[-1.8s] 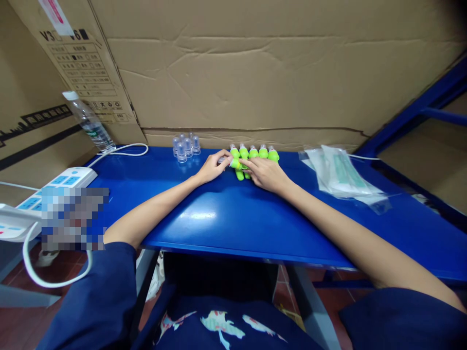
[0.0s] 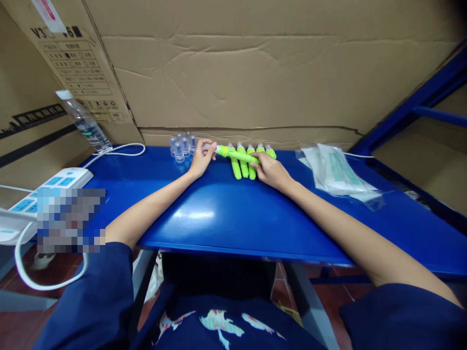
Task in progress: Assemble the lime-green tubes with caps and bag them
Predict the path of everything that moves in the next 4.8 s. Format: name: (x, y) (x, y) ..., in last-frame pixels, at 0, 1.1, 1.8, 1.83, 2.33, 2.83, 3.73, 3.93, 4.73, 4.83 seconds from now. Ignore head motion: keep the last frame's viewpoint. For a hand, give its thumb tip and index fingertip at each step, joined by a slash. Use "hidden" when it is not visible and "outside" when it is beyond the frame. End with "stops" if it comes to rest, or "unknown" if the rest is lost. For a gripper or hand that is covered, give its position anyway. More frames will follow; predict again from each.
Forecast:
lime-green tube: (236, 155) (237, 156) (247, 140) (249, 139) (248, 137) (245, 140) (241, 143) (239, 146) (250, 141) (250, 142)
clear plastic cap: (179, 151) (179, 151) (179, 151) (179, 151) (183, 145) (201, 158) (192, 167) (189, 168) (200, 145) (204, 145)
left hand: (218, 141)/(212, 144) (220, 147)/(216, 150) (213, 138)/(208, 129) (211, 137)/(206, 129) (189, 141)/(188, 137) (207, 156)/(210, 153) unknown
right hand: (252, 165)/(248, 157) (252, 164)/(248, 157) (257, 154)/(253, 154) (259, 153)/(254, 153) (261, 152)/(256, 151) (259, 154)/(254, 151) (257, 155)/(252, 152) (255, 157)/(251, 153) (268, 153)/(264, 147) (268, 153)/(264, 147)

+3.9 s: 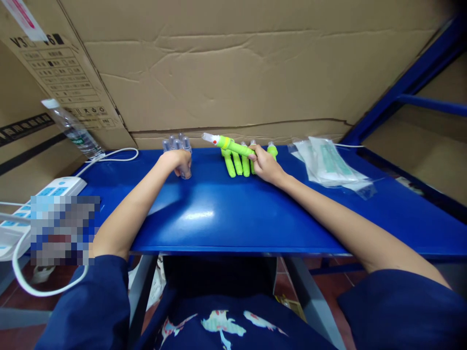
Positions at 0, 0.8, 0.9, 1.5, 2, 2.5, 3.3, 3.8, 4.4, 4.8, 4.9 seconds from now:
lime-green tube: (231, 145) (242, 138) (242, 140) (236, 148) (235, 152) (234, 149) (232, 150) (234, 150) (235, 150) (239, 151) (239, 152)
clear plastic cap: (184, 170) (192, 147) (196, 146) (198, 144) (207, 148) (205, 146) (204, 145) (209, 146) (207, 145) (212, 146) (213, 145)
left hand: (189, 178)/(189, 169) (201, 147)/(199, 143) (203, 146)/(203, 142) (207, 147)/(207, 140) (219, 155)/(219, 146) (216, 150)/(216, 144) (216, 151)/(215, 144) (223, 156)/(220, 146) (220, 147)/(216, 148) (227, 160)/(223, 146) (228, 159)/(225, 144)
right hand: (248, 155)/(244, 150) (261, 150)/(256, 144) (261, 150)/(256, 144) (256, 154)/(250, 150) (247, 158)/(246, 148) (248, 156)/(248, 147) (245, 159)/(245, 150) (252, 149)/(253, 159) (244, 157)/(246, 154) (250, 149)/(255, 162) (249, 149)/(255, 163)

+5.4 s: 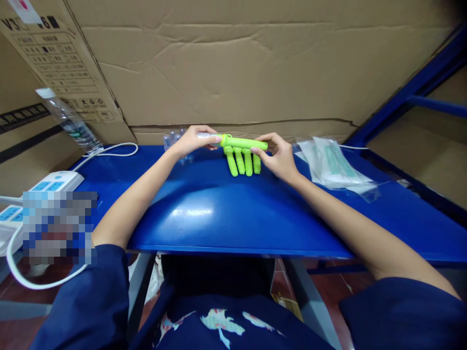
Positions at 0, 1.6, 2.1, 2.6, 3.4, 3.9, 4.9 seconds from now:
lime-green tube: (240, 142) (285, 142) (289, 154) (292, 161) (297, 159) stops
lime-green tube: (279, 150) (279, 150) (279, 150) (279, 150) (270, 161) (271, 160) (239, 159)
clear plastic cap: (209, 138) (281, 123) (283, 134) (285, 143) stops
clear plastic cap: hidden (180, 145) (180, 145) (180, 146) (192, 154) (194, 152) (209, 144)
left hand: (224, 140)/(219, 139) (179, 131)/(179, 127) (181, 140)/(179, 135) (183, 145)/(179, 136) (192, 160)/(196, 155) (194, 164)/(196, 152) (223, 146)/(217, 144)
right hand: (251, 148)/(255, 143) (279, 146)/(282, 160) unknown

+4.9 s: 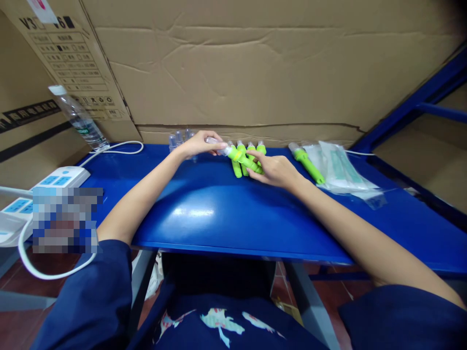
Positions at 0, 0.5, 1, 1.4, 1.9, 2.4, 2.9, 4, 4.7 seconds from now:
lime-green tube: (244, 159) (242, 158) (240, 150) (240, 151) (238, 153) (237, 150) (237, 149) (236, 150) (236, 153)
clear plastic cap: (215, 144) (222, 156) (214, 149) (213, 150) (214, 149) (211, 147) (211, 145) (211, 146) (214, 148)
left hand: (228, 147)/(222, 145) (232, 167)/(231, 159) (225, 158)/(223, 152) (222, 160)/(220, 151) (220, 160)/(220, 151) (219, 160)/(218, 149) (220, 157)/(219, 148) (221, 158)/(218, 148) (222, 161)/(213, 151)
right hand: (246, 169)/(245, 152) (249, 162)/(249, 149) (256, 156)/(257, 143) (257, 156)/(256, 151) (258, 150)/(256, 151) (256, 154)/(256, 155) (252, 156)/(254, 148) (255, 156)/(253, 154) (253, 159)/(253, 164)

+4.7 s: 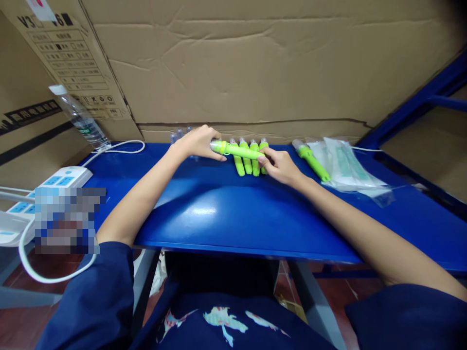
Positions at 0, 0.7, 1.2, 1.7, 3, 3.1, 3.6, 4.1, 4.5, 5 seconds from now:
lime-green tube: (239, 151) (241, 154) (244, 155) (243, 155) (246, 159) (245, 162) (262, 141) (286, 145) (288, 156) (285, 149)
clear plastic cap: (216, 146) (219, 150) (222, 151) (223, 152) (226, 156) (227, 158) (244, 129) (277, 137) (280, 142) (281, 141)
clear plastic cap: (194, 136) (194, 136) (194, 136) (194, 136) (194, 136) (194, 136) (195, 139) (196, 142) (202, 146) (209, 150)
left hand: (224, 159)/(215, 150) (228, 157)/(216, 156) (232, 147)/(219, 156) (234, 163)/(219, 158) (239, 165)/(225, 160) (237, 169)/(224, 159) (214, 149)/(213, 124) (197, 144)/(197, 132) (203, 146)/(205, 137) (211, 151)/(212, 144)
right hand: (256, 156)/(256, 162) (255, 158)/(254, 160) (248, 163)/(249, 153) (254, 158)/(251, 159) (248, 166)/(248, 161) (246, 169)/(245, 160) (267, 150)/(274, 150) (284, 151)/(287, 155) (282, 157)/(291, 158) (263, 161)/(262, 160)

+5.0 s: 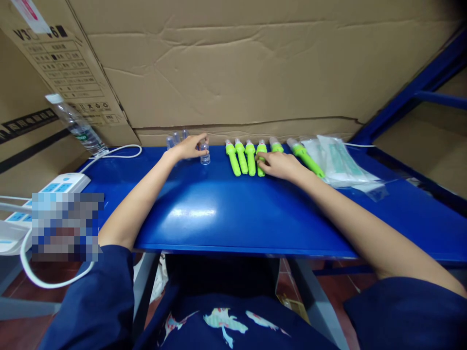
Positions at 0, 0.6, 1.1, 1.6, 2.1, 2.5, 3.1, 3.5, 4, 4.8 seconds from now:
lime-green tube: (261, 158) (266, 160) (253, 148) (239, 157) (238, 159) (239, 157) (239, 153) stops
clear plastic cap: (204, 153) (204, 154) (202, 142) (209, 133) (214, 149) (221, 154) (217, 150) stops
left hand: (207, 153)/(208, 146) (208, 160)/(205, 153) (208, 140)/(204, 135) (213, 124)/(210, 128) (227, 156)/(223, 148) (234, 163)/(228, 154) (230, 157)/(217, 153) (227, 157)/(216, 151) (228, 153)/(216, 154) (226, 160)/(214, 155)
right hand: (259, 161)/(258, 160) (261, 163)/(260, 160) (252, 160)/(247, 151) (244, 171)/(235, 164) (246, 166)/(243, 157) (247, 161)/(245, 155) (250, 159)/(250, 154) (249, 158)/(251, 147) (255, 154)/(252, 148) (254, 155)/(252, 149)

